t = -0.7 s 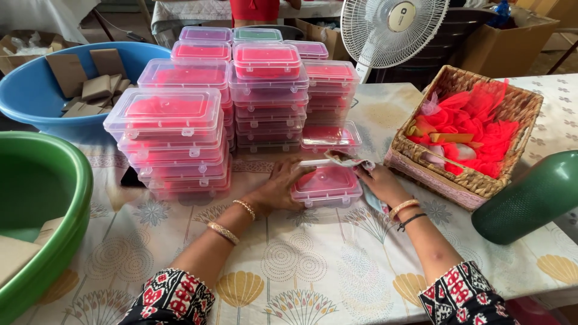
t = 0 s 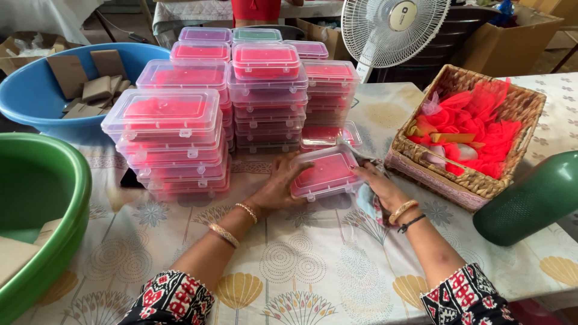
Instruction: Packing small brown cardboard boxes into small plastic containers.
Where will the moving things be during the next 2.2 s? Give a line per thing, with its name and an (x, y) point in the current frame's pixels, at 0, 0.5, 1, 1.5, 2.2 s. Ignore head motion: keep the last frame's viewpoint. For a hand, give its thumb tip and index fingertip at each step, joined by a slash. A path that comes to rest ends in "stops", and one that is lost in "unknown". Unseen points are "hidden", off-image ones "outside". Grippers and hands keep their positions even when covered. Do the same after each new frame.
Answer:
clear plastic container with pink insert: (325, 174) (338, 175) (345, 128) (341, 125) (339, 127)
blue-grey patterned wiping cloth: (368, 192) (379, 203) (363, 196) stops
left hand: (309, 204)/(315, 165) (318, 191)/(322, 170) (336, 141)/(345, 127) (318, 146)/(339, 137) (306, 179)/(317, 171)
right hand: (355, 170)/(359, 169) (368, 168)/(367, 173) (356, 184)/(359, 184) (356, 188)/(357, 188) (353, 188)/(358, 190)

